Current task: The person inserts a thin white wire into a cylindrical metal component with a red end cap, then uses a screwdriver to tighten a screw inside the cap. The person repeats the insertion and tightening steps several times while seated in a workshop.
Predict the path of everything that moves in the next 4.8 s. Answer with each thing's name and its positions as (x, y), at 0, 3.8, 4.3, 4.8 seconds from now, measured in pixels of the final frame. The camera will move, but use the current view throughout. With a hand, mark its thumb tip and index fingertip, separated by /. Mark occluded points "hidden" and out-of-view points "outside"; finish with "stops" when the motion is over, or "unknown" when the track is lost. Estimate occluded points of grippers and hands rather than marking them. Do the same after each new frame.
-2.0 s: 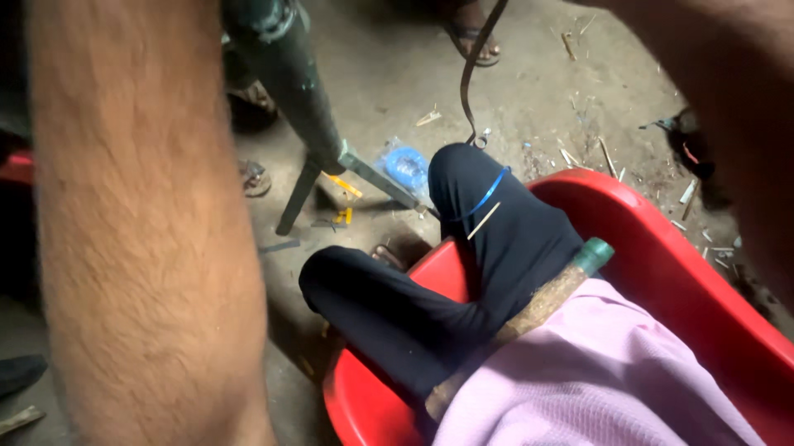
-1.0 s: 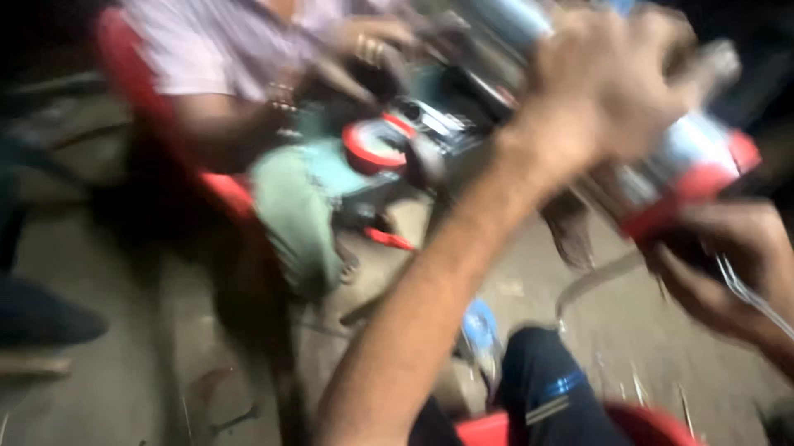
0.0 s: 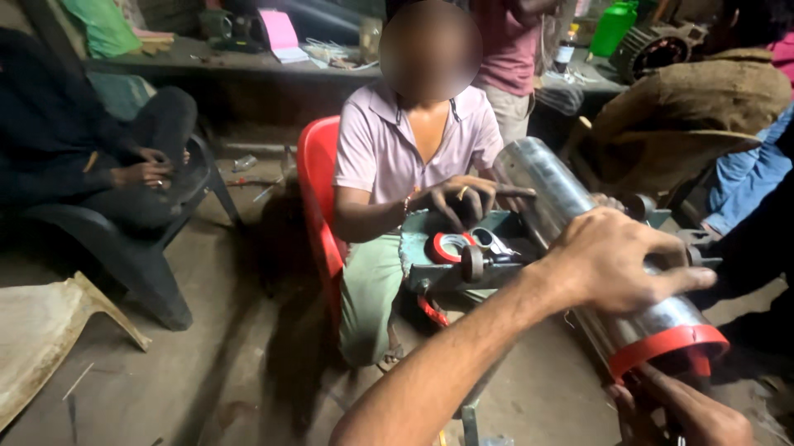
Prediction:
thin white wire: (681, 441) hidden hidden outside

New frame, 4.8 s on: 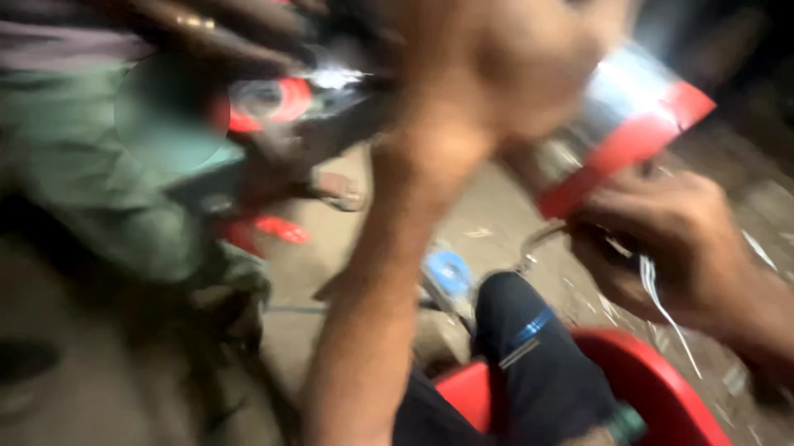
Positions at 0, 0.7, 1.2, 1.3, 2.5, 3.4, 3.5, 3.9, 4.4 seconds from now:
thin white wire: (660, 304) (564, 346) (563, 340) (553, 337) (553, 329) (649, 271) (637, 301) (651, 300) (679, 332)
right hand: (578, 237)/(564, 221) (526, 267)/(532, 196) (528, 260)/(528, 195) (527, 258)/(525, 194) (526, 275)/(532, 191) (542, 268)/(525, 222) (535, 281)/(523, 221) (686, 262)/(592, 228) (727, 296)/(665, 313)

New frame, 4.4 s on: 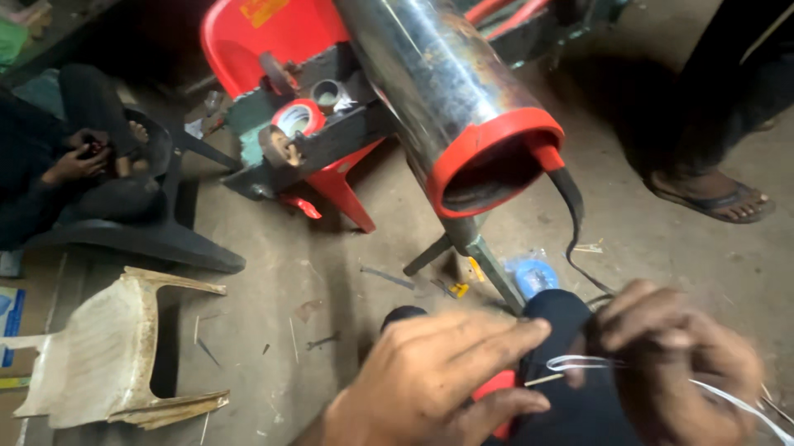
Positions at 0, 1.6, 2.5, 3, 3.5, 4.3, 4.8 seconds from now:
thin white wire: (608, 364) (509, 347) (601, 368) (511, 341) (349, 371) (512, 372) (470, 340)
green-handled screwdriver: hidden hidden (270, 247) (270, 247) (263, 221) (768, 350) (690, 353)
right hand: (669, 342)/(613, 344) (469, 323)/(464, 308) (631, 365)/(614, 359) (548, 333)/(538, 323) (349, 252)/(341, 227) (675, 358)/(685, 347) (723, 376)/(710, 329)

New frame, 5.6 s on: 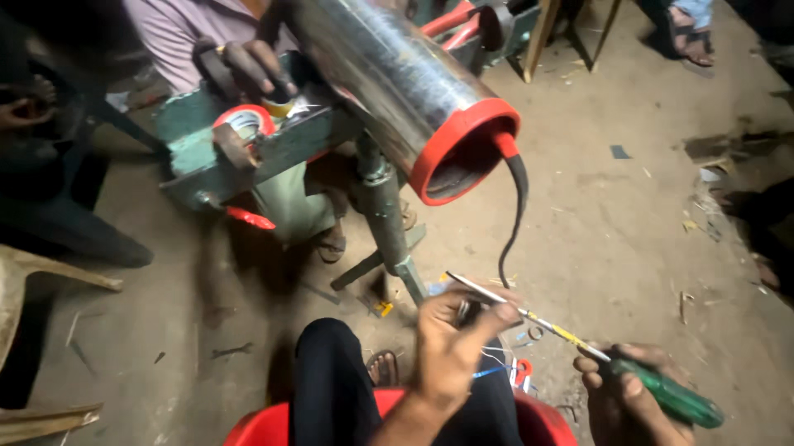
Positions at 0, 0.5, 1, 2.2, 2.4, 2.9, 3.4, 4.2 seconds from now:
thin white wire: (491, 354) (431, 334) (427, 277) hidden hidden (467, 323) (294, 261) (328, 215)
green-handled screwdriver: (589, 349) (619, 346) (590, 378) (583, 356) (649, 350) (637, 337) (595, 303) (535, 268)
left hand: (502, 310)/(505, 303) (424, 276)/(427, 280) (522, 329)/(491, 320) (409, 247)/(415, 245) (420, 263)/(430, 251) (497, 280)/(505, 276) (342, 224)/(334, 222) (397, 192)/(371, 126)
right hand: (635, 382)/(626, 359) (670, 371)/(660, 352) (540, 390)/(538, 368) (593, 372)/(581, 352) (696, 371)/(676, 351) (701, 363)/(679, 342) (675, 378)/(668, 353) (543, 302)/(543, 285)

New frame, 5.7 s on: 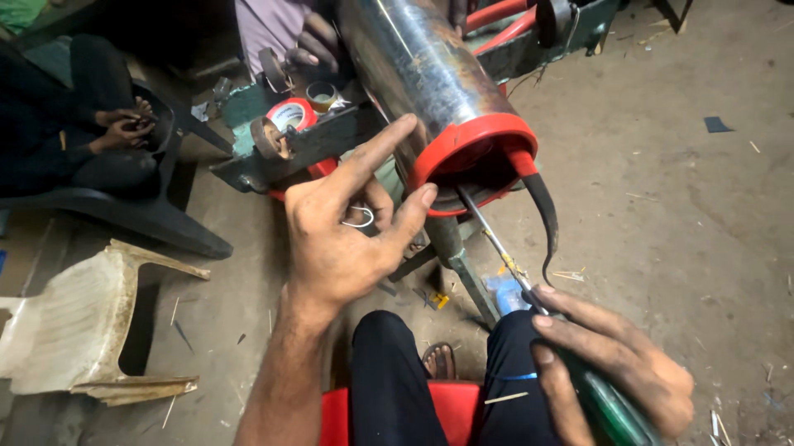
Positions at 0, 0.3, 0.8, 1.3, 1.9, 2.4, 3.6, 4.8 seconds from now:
thin white wire: (360, 217) (388, 222) (400, 225) stops
green-handled screwdriver: (542, 312) (535, 313) (525, 314) (532, 313) (527, 313) (525, 312) (518, 309) (515, 304)
right hand: (543, 339)/(550, 321) (534, 337)/(536, 321) (516, 344)/(527, 332) (531, 336)/(534, 316) (518, 334)/(524, 319) (518, 337)/(523, 319) (506, 327)/(513, 316) (502, 321)/(507, 310)

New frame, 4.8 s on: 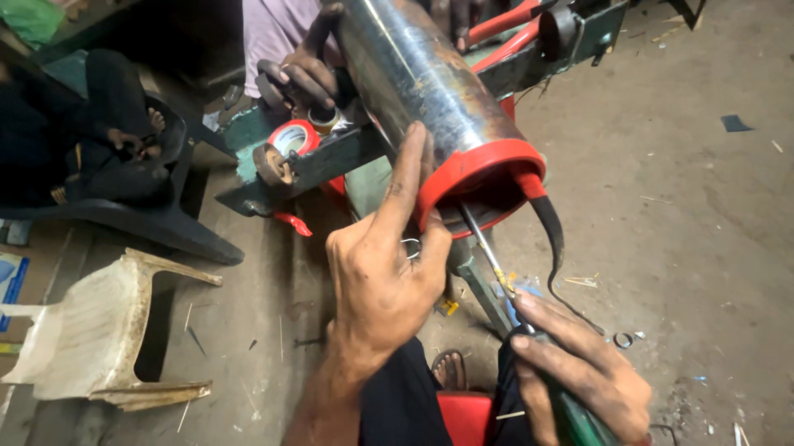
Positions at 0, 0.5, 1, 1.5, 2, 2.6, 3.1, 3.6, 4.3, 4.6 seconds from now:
thin white wire: (411, 247) (411, 247) (409, 248) (409, 245) (411, 243) (412, 245) (399, 244) (391, 253) stops
green-handled screwdriver: (528, 327) (529, 321) (521, 320) (525, 325) (522, 316) (564, 308) (575, 311) (583, 310) (584, 300) (553, 326)
left hand: (433, 212)/(411, 126) (440, 211)/(413, 123) (432, 211)/(411, 127) (431, 209)/(413, 118) (434, 211)/(414, 118) (429, 215)/(414, 137) (416, 219)/(401, 135) (407, 223)/(399, 142) stops
right hand: (516, 344)/(521, 333) (521, 343)/(523, 325) (512, 338)/(515, 325) (517, 337)/(518, 317) (508, 323)/(510, 304) (544, 303)/(543, 284) (548, 308)/(541, 276) (548, 302)/(540, 273) (543, 290)/(533, 263) (532, 325)/(524, 300)

